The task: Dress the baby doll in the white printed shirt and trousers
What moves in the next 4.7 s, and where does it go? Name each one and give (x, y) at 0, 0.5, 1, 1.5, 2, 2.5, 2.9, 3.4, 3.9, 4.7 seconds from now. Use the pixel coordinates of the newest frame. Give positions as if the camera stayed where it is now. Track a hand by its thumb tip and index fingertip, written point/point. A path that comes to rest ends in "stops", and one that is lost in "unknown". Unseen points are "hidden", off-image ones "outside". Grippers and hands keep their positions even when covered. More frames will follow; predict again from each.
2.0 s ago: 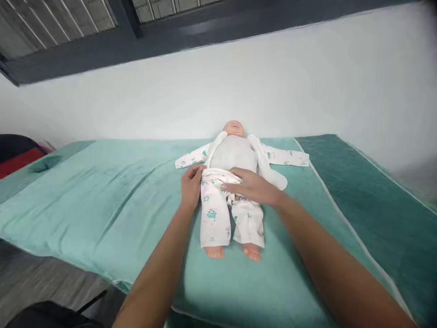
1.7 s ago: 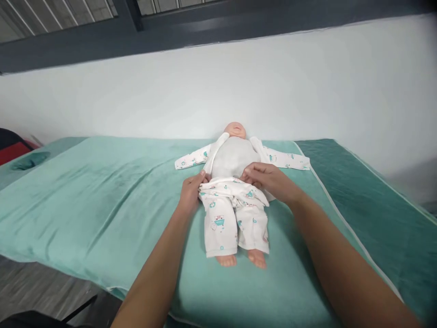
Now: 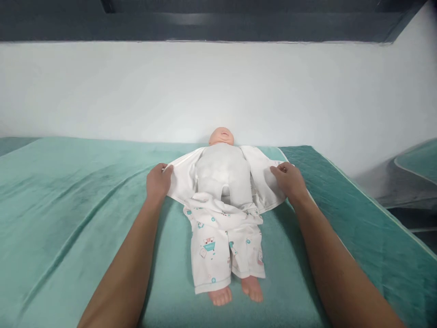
baby doll: (223, 168) (223, 168) (223, 168) (223, 168) (223, 168) (223, 168) (223, 168) (223, 168) (223, 168) (221, 148)
white printed baby trousers: (225, 232) (225, 232) (227, 237) (227, 241) (226, 231) (227, 230) (226, 223) (225, 218) (225, 214) (224, 211)
left hand: (173, 168)/(172, 171) (175, 172)/(175, 165) (220, 198)/(217, 201) (214, 219)/(210, 217) (217, 189)/(212, 192) (231, 201)/(218, 209) (207, 179)/(198, 187) (204, 173)/(199, 168) (203, 162)/(199, 164) (201, 158)/(198, 161)
right hand: (274, 169)/(278, 174) (264, 166)/(265, 171) (228, 210)/(241, 215) (243, 225)/(242, 218) (234, 208)/(243, 206) (238, 189)/(238, 194) (244, 178)/(248, 184) (252, 172)/(253, 172) (251, 170)/(250, 167) (243, 160)/(246, 160)

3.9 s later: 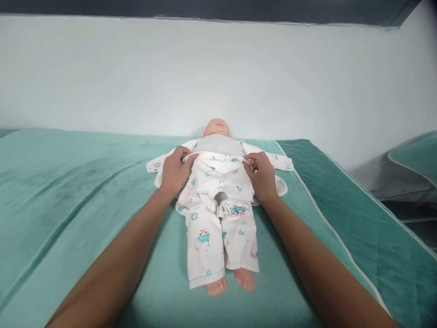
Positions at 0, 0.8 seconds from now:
right hand: (246, 163)/(245, 160) (237, 153)/(240, 154)

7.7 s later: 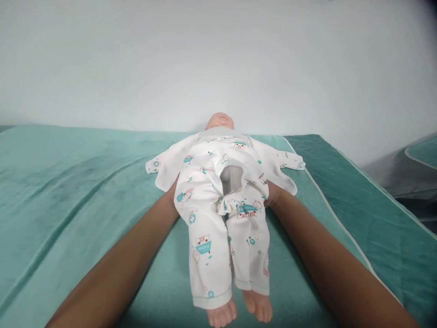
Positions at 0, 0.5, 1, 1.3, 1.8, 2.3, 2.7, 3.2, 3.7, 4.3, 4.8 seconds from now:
white printed baby trousers: (223, 210) (225, 207) (227, 200) (226, 200) (230, 205) (228, 205) (227, 207) (226, 206) (226, 205) (224, 201) (223, 200)

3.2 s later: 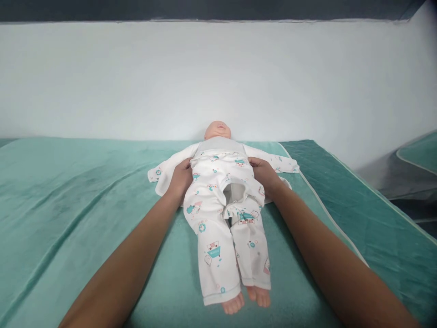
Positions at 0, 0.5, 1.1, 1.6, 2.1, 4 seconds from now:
baby doll: (218, 143) (218, 143) (218, 136) stops
white printed baby trousers: (226, 213) (226, 212) (224, 208) (223, 207) (223, 201) (222, 203)
left hand: (199, 167)/(203, 164) (197, 164)/(203, 153) (201, 157)/(202, 152) (198, 158)/(202, 153) (196, 150)/(194, 155) (195, 165)/(197, 149)
right hand: (241, 169)/(241, 168) (248, 162)/(240, 159) (238, 152)/(242, 160) (236, 153)/(238, 157) (236, 142)/(237, 146) (239, 164)/(235, 152)

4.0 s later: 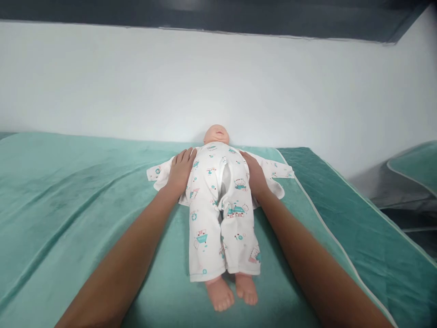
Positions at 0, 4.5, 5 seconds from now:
right hand: (238, 167)/(234, 156) (237, 163)/(236, 167) (235, 168)/(238, 171)

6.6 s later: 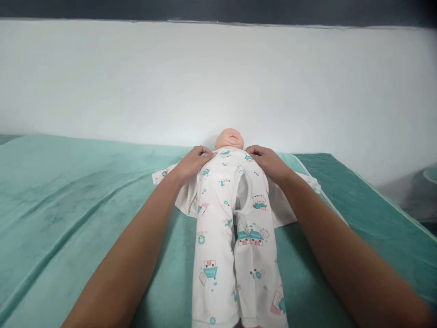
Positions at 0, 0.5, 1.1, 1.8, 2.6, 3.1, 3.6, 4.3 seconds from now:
white printed baby trousers: (233, 220) (233, 222) (237, 225) (238, 256) (238, 245) (240, 261) (240, 265) (235, 228)
left hand: (216, 156)/(213, 158) (207, 155)/(207, 157) unknown
right hand: (244, 156)/(246, 159) (249, 153)/(249, 154) (279, 321)/(276, 295) outside outside outside outside unknown

